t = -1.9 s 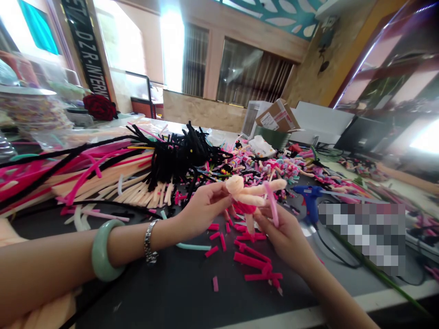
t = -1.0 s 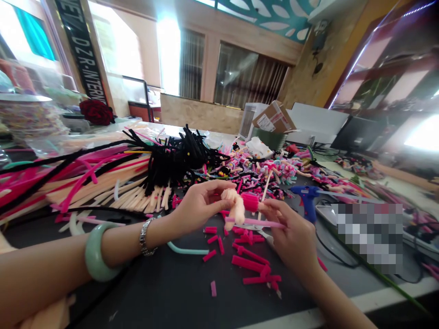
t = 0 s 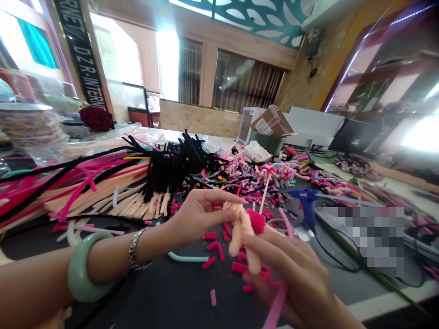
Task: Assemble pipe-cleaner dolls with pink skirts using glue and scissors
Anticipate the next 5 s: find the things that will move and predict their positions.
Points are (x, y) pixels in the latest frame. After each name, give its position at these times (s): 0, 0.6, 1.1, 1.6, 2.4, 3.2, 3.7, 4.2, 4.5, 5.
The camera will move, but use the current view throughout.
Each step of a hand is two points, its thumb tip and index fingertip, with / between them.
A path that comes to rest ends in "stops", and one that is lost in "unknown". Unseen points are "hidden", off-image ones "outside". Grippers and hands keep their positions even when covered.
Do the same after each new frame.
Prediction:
peach pipe-cleaner doll with pink skirt: (247, 225) (246, 225) (248, 218) (237, 233) (220, 213) (213, 203) (214, 206) (220, 214) stops
long light pink pipe cleaner: (278, 302) (291, 226) (328, 217) (318, 224) (374, 204) (240, 197) stops
short cream stick: hidden hidden hidden (252, 211) (252, 211) (252, 211) (252, 199) (244, 200) (240, 206) (241, 213)
left hand: (241, 215)/(244, 204) (241, 212)/(243, 203) (255, 225)/(258, 211) (254, 229)/(255, 231) (233, 214)/(231, 222) (229, 204)/(221, 204) (229, 207)/(224, 209) (238, 214)/(235, 221) (237, 218)/(229, 218) (239, 223)/(232, 221)
right hand: (253, 268)/(241, 241) (256, 241)/(254, 220) (264, 234)/(259, 221) (248, 247)/(255, 250) (320, 201)/(320, 202) (251, 199)/(253, 194) (246, 198)/(249, 201) (241, 206)/(241, 214) (234, 214)/(237, 217) (252, 204)/(251, 205)

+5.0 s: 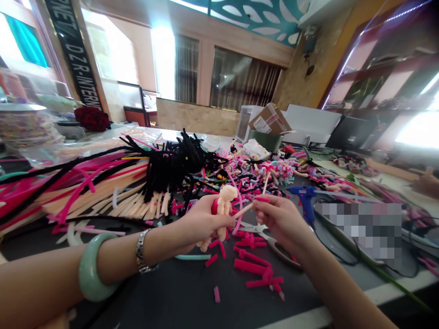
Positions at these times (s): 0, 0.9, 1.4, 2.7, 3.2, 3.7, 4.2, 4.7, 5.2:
peach pipe-cleaner doll with pink skirt: (221, 212) (225, 216) (223, 220) (221, 218) (222, 217) (224, 212) (248, 203) (271, 202) (266, 208)
short cream stick: (244, 211) (259, 211) (264, 221) (262, 209) (264, 212) (268, 188) (299, 182) (309, 196) (289, 188)
left hand: (240, 221)/(233, 219) (244, 230)/(232, 225) (237, 236)/(232, 228) (240, 225)/(230, 220) (244, 225)/(232, 222) (246, 223)/(236, 219) (246, 205)/(240, 208) (255, 196)/(257, 198) (253, 201)/(250, 204)
right hand: (253, 202)/(252, 203) (241, 222)/(244, 204) (242, 226)/(240, 232) (259, 205)/(258, 205) (245, 221)/(243, 224) (264, 204)/(254, 207) (272, 209)/(266, 201) (271, 207)/(269, 198) (265, 215)/(268, 203)

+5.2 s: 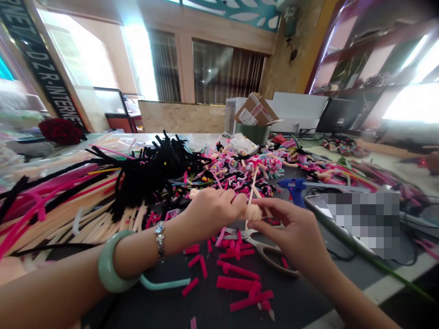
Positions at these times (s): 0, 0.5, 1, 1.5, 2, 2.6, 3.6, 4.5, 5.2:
peach pipe-cleaner doll with pink skirt: (250, 212) (248, 214) (244, 221) (240, 218) (240, 213) (224, 199) (227, 219) (235, 230) (233, 232)
short cream stick: (259, 196) (259, 200) (264, 231) (253, 204) (259, 207) (254, 202) (258, 197) hidden hidden
left hand: (235, 205)/(233, 208) (240, 216)/(236, 212) (234, 218)/(233, 215) (234, 215)/(232, 214) (237, 214)/(231, 213) (236, 208)/(230, 211) (243, 210)/(247, 219) (247, 239)/(251, 236) (244, 239)/(245, 240)
right hand: (248, 221)/(251, 206) (249, 220)/(252, 213) (244, 225)/(249, 221) (247, 222)/(248, 221) (249, 216)/(250, 210) (256, 212)/(247, 212) (261, 207)/(258, 207) (248, 225)/(248, 212) (246, 228)/(246, 208)

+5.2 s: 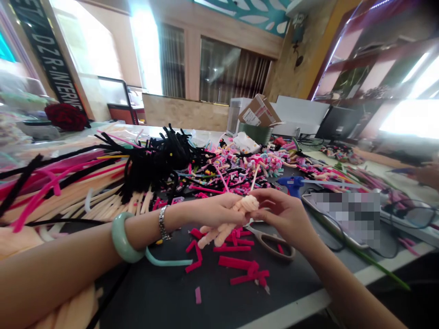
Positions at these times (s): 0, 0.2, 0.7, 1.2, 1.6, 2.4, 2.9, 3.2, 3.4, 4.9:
peach pipe-cleaner doll with pink skirt: (235, 217) (232, 214) (227, 202) (228, 204) (227, 207) (221, 200) stops
blue hot glue gun: (292, 186) (292, 186) (292, 186) (304, 172) (299, 167) (298, 177) (294, 185) (293, 185) (295, 185) (305, 185)
left hand: (245, 223)/(245, 225) (243, 221)/(246, 218) (244, 217)/(240, 205) (239, 214)/(240, 205) (232, 220)/(232, 215) (226, 210)/(233, 202) (227, 211)/(235, 204) (228, 210)/(243, 197) (230, 212)/(244, 197) (226, 216)/(238, 199)
right hand: (247, 214)/(247, 197) (272, 195)/(284, 210) (286, 195)/(300, 207) (288, 186)/(291, 189) (288, 196)/(284, 197) (281, 208)/(280, 208) (278, 210)/(278, 214) (278, 210)/(279, 216) (278, 211)/(280, 217) (281, 210)/(287, 222)

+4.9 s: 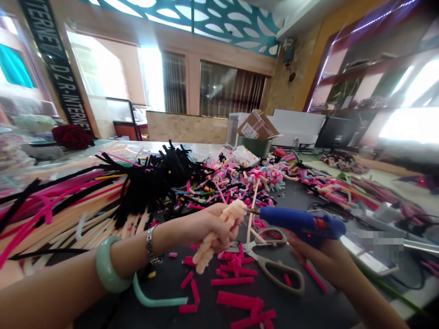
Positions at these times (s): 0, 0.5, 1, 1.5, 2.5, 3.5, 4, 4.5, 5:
peach pipe-cleaner doll with pink skirt: (221, 228) (222, 229) (228, 224) (233, 223) (232, 223) (229, 226) (227, 240) (226, 247) (224, 245)
blue hot glue gun: (307, 224) (308, 226) (312, 229) (319, 231) (317, 230) (317, 229) (318, 230) (314, 230) (314, 227)
left hand: (225, 245)/(238, 224) (224, 248)/(236, 227) (231, 244)/(236, 233) (229, 237)/(235, 232) (227, 237)/(235, 232) (238, 247)/(239, 231) (234, 264)/(232, 246) (216, 268)/(242, 252) (208, 260)/(234, 246)
right hand: (286, 236)/(294, 248) (285, 237)/(292, 246) (287, 241)/(292, 249) (294, 245)/(293, 245) (295, 244)/(296, 251) (295, 243)/(296, 253) (293, 242)/(294, 247) (293, 246)/(288, 246) (293, 239)/(291, 244)

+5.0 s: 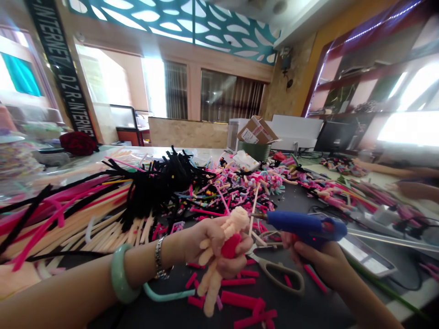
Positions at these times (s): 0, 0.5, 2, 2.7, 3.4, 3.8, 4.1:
peach pipe-cleaner doll with pink skirt: (227, 245) (227, 235) (228, 242) (237, 238) (238, 234) stops
blue hot glue gun: (311, 228) (308, 227) (301, 226) (305, 224) (303, 223) stops
left hand: (213, 258)/(236, 246) (231, 249)/(241, 229) (242, 251)/(244, 235) (248, 243)/(253, 231) (246, 228)/(252, 220) (245, 224)/(254, 220) (244, 220)/(254, 220)
right hand: (292, 239)/(290, 245) (289, 238)/(287, 242) (280, 237)/(289, 248) (285, 234)/(285, 239) (283, 233)/(286, 240) (283, 231)/(284, 236) (284, 231)/(284, 237)

